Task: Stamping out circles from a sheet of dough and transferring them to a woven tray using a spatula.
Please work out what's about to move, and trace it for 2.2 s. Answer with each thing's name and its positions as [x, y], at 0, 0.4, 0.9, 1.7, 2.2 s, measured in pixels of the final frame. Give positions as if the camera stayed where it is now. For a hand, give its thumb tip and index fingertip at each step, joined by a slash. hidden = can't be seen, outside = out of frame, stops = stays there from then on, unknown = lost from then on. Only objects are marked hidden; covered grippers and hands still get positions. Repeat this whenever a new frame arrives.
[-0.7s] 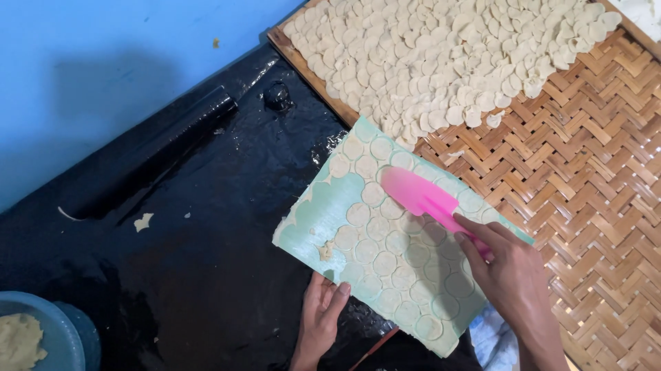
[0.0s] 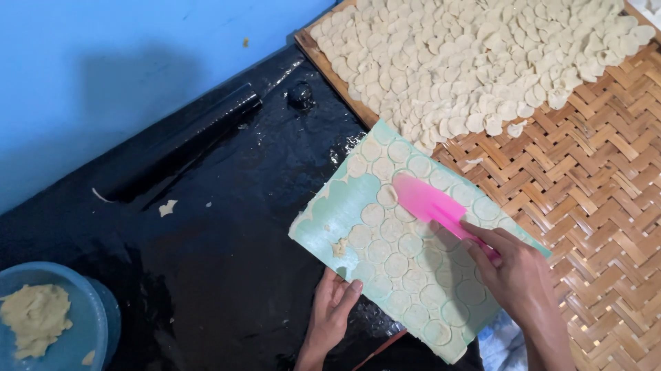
pink plastic spatula: [442, 211] [438, 211] [443, 210] [436, 218] [415, 241]
right hand: [467, 244]/[465, 224] [465, 244]/[463, 224] [472, 246]/[471, 225] [470, 256]/[468, 233] [443, 271]/[443, 259]

